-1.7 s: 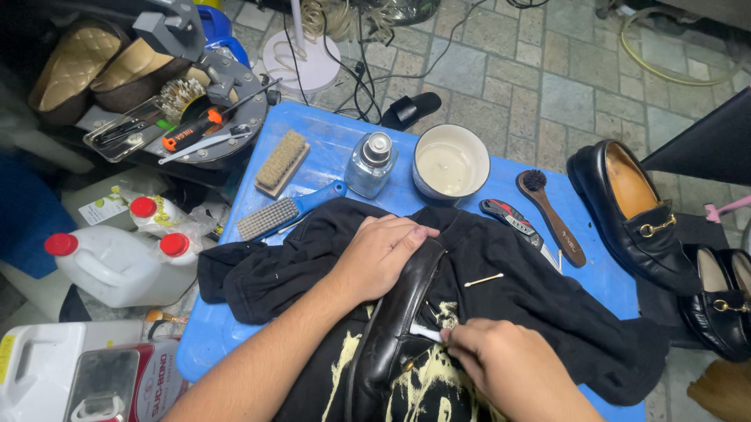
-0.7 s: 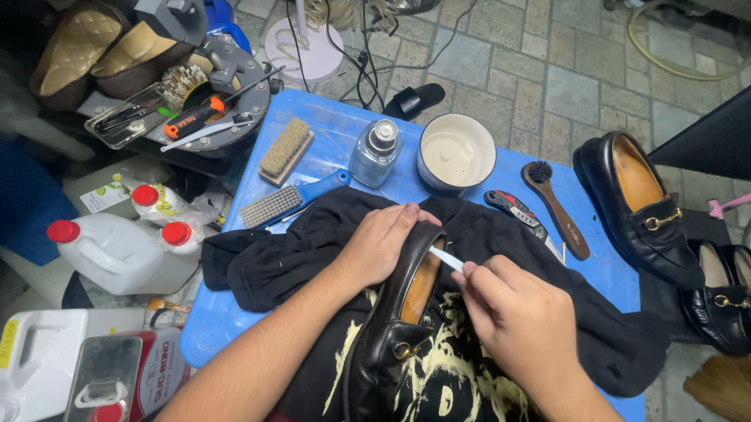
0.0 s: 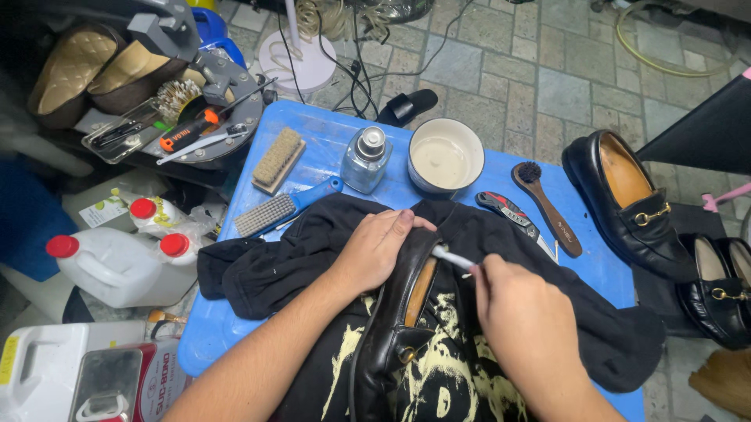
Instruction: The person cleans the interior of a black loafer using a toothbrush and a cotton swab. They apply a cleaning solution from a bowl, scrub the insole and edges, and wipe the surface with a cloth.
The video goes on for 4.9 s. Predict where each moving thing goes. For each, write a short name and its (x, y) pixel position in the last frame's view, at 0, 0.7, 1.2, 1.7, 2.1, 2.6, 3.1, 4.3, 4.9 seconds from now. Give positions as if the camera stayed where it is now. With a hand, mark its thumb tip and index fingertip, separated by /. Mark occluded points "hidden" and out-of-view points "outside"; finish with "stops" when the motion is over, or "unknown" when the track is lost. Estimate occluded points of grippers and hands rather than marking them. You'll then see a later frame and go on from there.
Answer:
black loafer with gold buckle: (394, 326) (376, 320) (374, 321) (370, 320) (381, 319) (396, 316) (403, 319) (403, 322) (397, 315)
white toothbrush: (461, 261) (460, 277) (458, 255) (429, 298) (483, 260) (473, 316) (484, 312) (506, 283) (537, 313)
left hand: (410, 209)/(430, 229) (387, 195)/(416, 221) (397, 199)/(419, 219) (390, 195)/(420, 218) (413, 231)/(434, 217) (437, 248)/(432, 223) (422, 226)/(430, 225) (421, 230)/(433, 224) (407, 221)/(428, 216)
right hand: (470, 273)/(489, 284) (471, 296)/(454, 277) (439, 249)/(436, 240) (420, 297)/(402, 300) (473, 259)/(453, 247) (463, 316)/(451, 323) (473, 311)/(461, 309) (499, 295)/(494, 283) (542, 308)/(530, 305)

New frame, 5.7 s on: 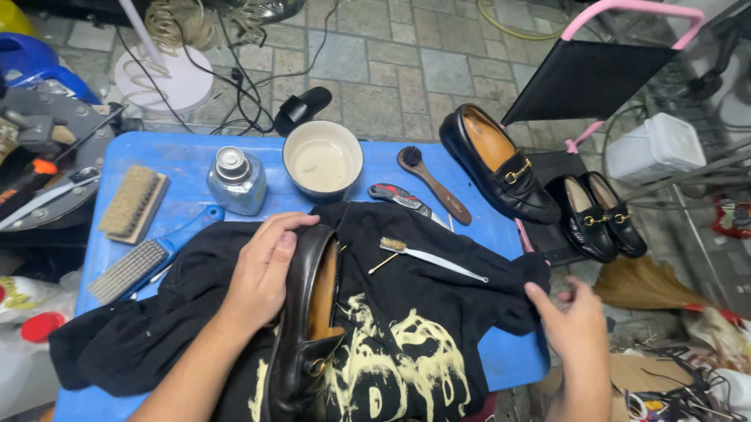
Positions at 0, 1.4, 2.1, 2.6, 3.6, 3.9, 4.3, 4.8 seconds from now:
black loafer with gold buckle: (305, 328) (318, 329) (314, 333) (264, 351) (285, 317) (264, 307) (277, 339) (312, 274)
white toothbrush: (434, 259) (434, 259) (434, 259) (434, 259) (417, 269) (376, 176) (381, 171) (423, 169)
black T-shirt with yellow print: (358, 316) (265, 331) (258, 340) (345, 318) (303, 349) stops
left hand: (289, 236)/(309, 224) (315, 244)/(329, 232) (314, 243)/(329, 234) (233, 220)/(279, 239) (144, 229)/(188, 217) (138, 301)/(162, 284) (213, 337)/(185, 340) (265, 322)/(266, 253)
right hand: (533, 290)/(573, 279) (371, 306)/(345, 286) (374, 310)/(352, 285) (503, 265)/(518, 247) (440, 283)/(441, 277) (404, 185)/(396, 179) (420, 184)/(416, 174) (468, 178)/(455, 174)

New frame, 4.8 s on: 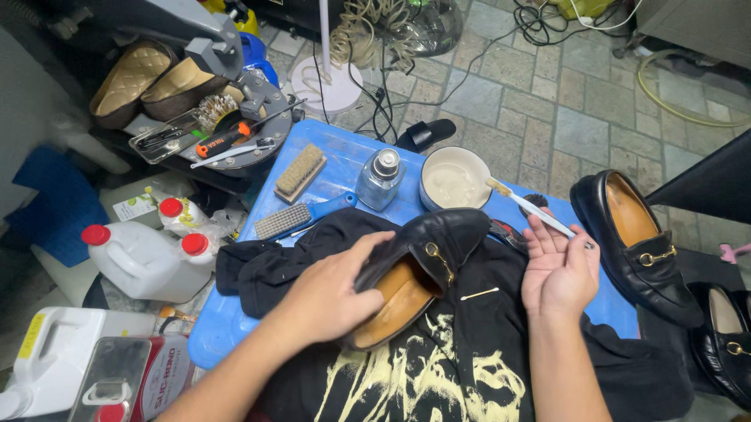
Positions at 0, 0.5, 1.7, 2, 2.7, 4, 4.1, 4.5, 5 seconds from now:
black loafer with gold buckle: (413, 275) (423, 288) (420, 283) (417, 283) (421, 286) (425, 293) stops
white toothbrush: (540, 213) (576, 246) (465, 336) (464, 340) (464, 342) (449, 349) (459, 352) (468, 353) (452, 377)
left hand: (365, 302)/(378, 245) (419, 291)/(413, 239) (417, 261)/(428, 233) (416, 259)/(426, 232) (419, 263)/(429, 234) (439, 285)/(451, 244) stops
right hand: (588, 235)/(574, 227) (628, 266)/(616, 262) (490, 375)/(479, 369) (486, 373)/(476, 370) (475, 369)/(471, 358) (449, 386)/(448, 365) (460, 377)/(455, 350) (473, 383)/(469, 378) (463, 395)/(465, 393)

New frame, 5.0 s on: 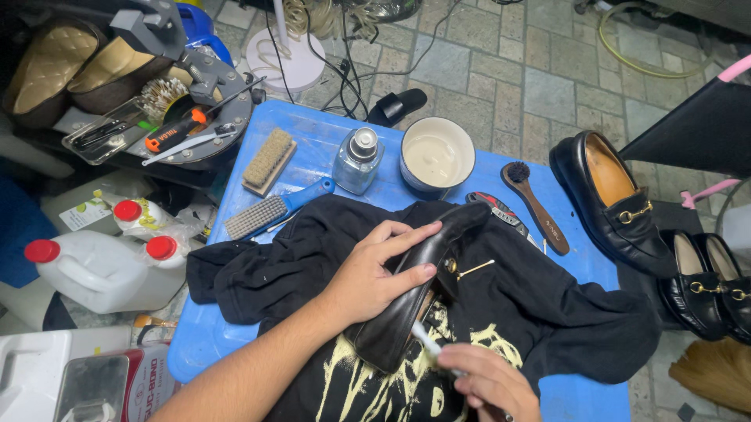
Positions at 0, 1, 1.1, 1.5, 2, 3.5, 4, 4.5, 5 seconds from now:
white toothbrush: (452, 366) (463, 342) (444, 360) (424, 385) (465, 355) (487, 326) stops
cotton swab: (476, 268) (476, 268) (476, 268) (476, 268) (476, 268) (477, 269) (404, 330) (383, 312) (382, 310)
left hand: (430, 275)/(439, 225) (431, 270)/(438, 219) (429, 272)/(435, 219) (416, 255)/(426, 213) (403, 253)/(427, 223) (404, 260)/(414, 234) (414, 255)/(413, 237) stops
right hand: (465, 381)/(465, 379) (472, 371)/(465, 359) (448, 388)/(445, 378) (448, 402)/(441, 393) (460, 369)/(464, 361) (490, 293)/(490, 276) (417, 342)/(422, 333) (391, 320)/(397, 311) (390, 315)/(399, 308)

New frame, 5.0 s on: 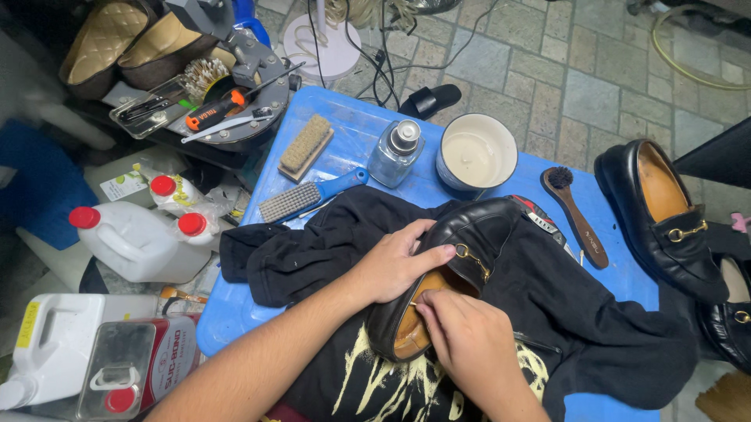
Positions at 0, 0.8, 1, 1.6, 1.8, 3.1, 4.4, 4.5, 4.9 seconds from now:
black loafer with gold buckle: (441, 275) (441, 275) (446, 275) (443, 273) (452, 275) (466, 266) (461, 261) (461, 261) (465, 270)
cotton swab: (415, 305) (416, 304) (410, 322) (578, 341) (578, 341) hidden hidden hidden hidden
black T-shirt with yellow print: (505, 302) (505, 302) (505, 302) (505, 302) (505, 302) (423, 308) (408, 309) (408, 310) (413, 318)
left hand: (451, 252)/(444, 234) (451, 250)/(446, 234) (451, 251)/(447, 235) (452, 250)/(457, 223) (455, 248)/(466, 218) (479, 248)/(480, 209) (470, 244)/(475, 207) (472, 245)/(476, 206) (479, 252)/(481, 215)
right hand: (422, 310)/(431, 305) (423, 312)/(430, 305) (421, 329)/(426, 321) (650, 357)/(694, 351) (650, 366)/(683, 371) (445, 362)/(456, 312) (477, 316)/(471, 282) (481, 328)/(467, 290) (457, 360)/(439, 342)

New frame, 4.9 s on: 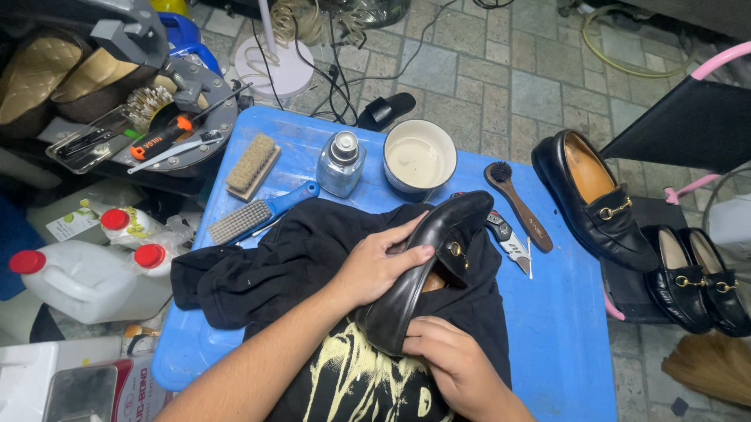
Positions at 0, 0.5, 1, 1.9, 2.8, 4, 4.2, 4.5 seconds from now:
black loafer with gold buckle: (420, 270) (422, 270) (422, 267) (414, 277) (439, 286) (445, 281) stops
black T-shirt with yellow print: (349, 322) (359, 324) (342, 321) (363, 350) (346, 299) (348, 302) (347, 301) (342, 305)
left hand: (430, 251)/(431, 215) (433, 255)/(432, 217) (433, 250)/(433, 214) (400, 226)/(435, 250) (425, 262)/(423, 236) (427, 268)/(427, 242) (427, 265)/(429, 240) (424, 263)/(425, 236)
right hand: (419, 358)/(400, 343) (435, 329)/(433, 283) (432, 338)/(419, 303) (526, 324)/(527, 304) (487, 327)/(511, 311) (406, 342)/(424, 298) (408, 280)/(412, 285) (411, 308)/(421, 287)

